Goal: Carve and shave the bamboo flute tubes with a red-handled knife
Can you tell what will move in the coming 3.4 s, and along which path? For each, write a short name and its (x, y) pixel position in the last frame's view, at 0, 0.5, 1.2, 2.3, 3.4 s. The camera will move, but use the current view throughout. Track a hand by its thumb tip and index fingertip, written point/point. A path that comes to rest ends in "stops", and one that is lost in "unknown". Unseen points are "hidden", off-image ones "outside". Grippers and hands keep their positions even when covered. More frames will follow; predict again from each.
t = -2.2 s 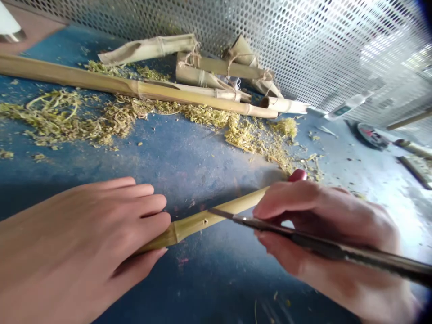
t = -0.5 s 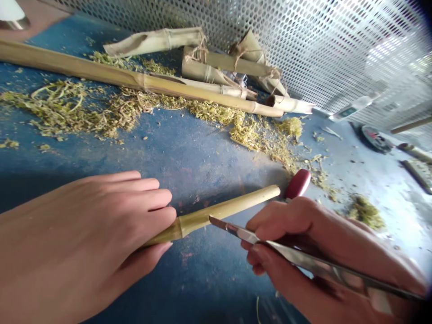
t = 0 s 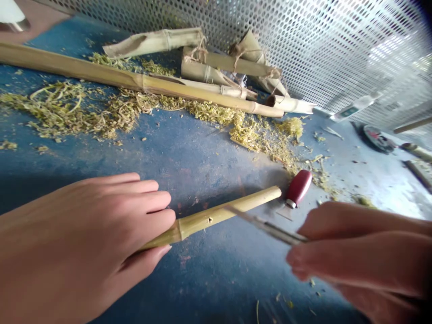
green bamboo flute tube with holes: hidden hidden (192, 198) (193, 189) (191, 192)
slim metal utility knife: (295, 230) (285, 202) (241, 199) (212, 188) (212, 190)

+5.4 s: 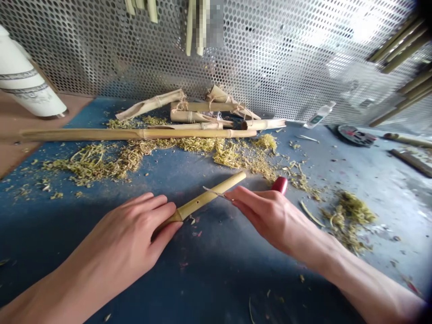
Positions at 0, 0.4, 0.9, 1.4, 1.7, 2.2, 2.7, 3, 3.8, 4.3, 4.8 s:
slim metal utility knife: (223, 196) (224, 206) (218, 208) (218, 209) (217, 208) (217, 208) (218, 212) (219, 206) (214, 215) (223, 203) (214, 217)
left hand: (179, 218)/(170, 227) (177, 218)/(168, 228) (176, 217)/(165, 233) (178, 218)/(171, 227) (179, 218)/(170, 229) (175, 216)/(165, 231) (177, 216)/(166, 231) (176, 218)/(169, 227) (176, 217)/(169, 224) (177, 216)/(165, 230) (175, 218)/(160, 233)
right hand: (234, 200)/(224, 203) (224, 209)/(216, 204) (222, 210)/(206, 207) (221, 211)/(207, 209) (220, 214)/(205, 209) (220, 213)/(205, 210) (221, 214)/(205, 211) (221, 210)/(206, 206) (221, 215)/(205, 212) (224, 211)/(208, 206) (220, 215)/(204, 210)

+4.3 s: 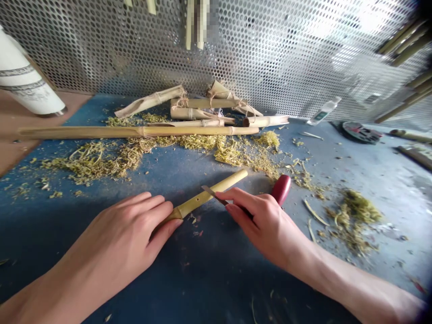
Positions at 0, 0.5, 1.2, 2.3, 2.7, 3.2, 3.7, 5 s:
slim metal utility knife: (225, 202) (215, 217) (222, 201) (215, 163) (204, 167) stops
red-handled carving knife: (281, 190) (281, 190) (281, 190) (281, 203) (281, 207) (235, 200) (213, 213) hidden
right hand: (226, 212)/(209, 206) (222, 216)/(205, 210) (222, 214)/(205, 208) (232, 170)/(214, 155) (281, 199)/(266, 209) (239, 201)/(233, 195) (227, 207)/(230, 215) unknown

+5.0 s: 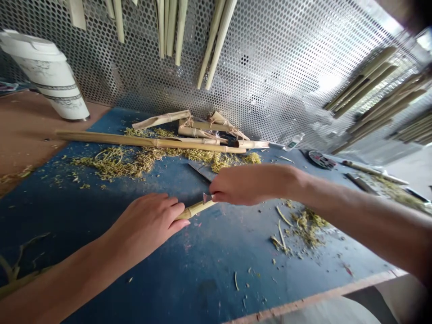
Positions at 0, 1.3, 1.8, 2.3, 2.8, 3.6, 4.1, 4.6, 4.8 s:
green bamboo flute tube with holes: (194, 210) (202, 212) (226, 197) (189, 192) (180, 198) (185, 205) (184, 201) stops
red-handled carving knife: hidden (252, 196) (284, 182) (240, 193) (230, 204) (245, 190) (243, 188) (239, 203) (238, 203)
left hand: (180, 217)/(171, 225) (187, 221)/(184, 225) (163, 215)/(198, 200) (172, 193)/(177, 183) (162, 197)/(170, 199) (179, 199)/(178, 200) stops

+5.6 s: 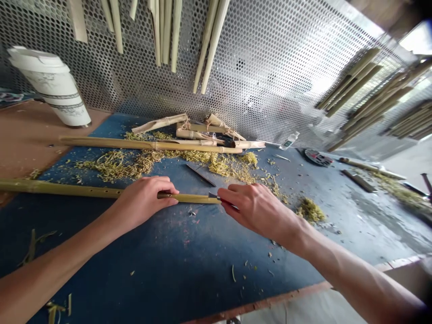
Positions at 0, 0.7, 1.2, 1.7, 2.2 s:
red-handled carving knife: (226, 202) (229, 192) (229, 194) (223, 189) (225, 190)
right hand: (223, 201)/(223, 205) (221, 194)/(230, 201) (223, 196)/(228, 201) (220, 194)/(227, 191) (222, 193)/(228, 194)

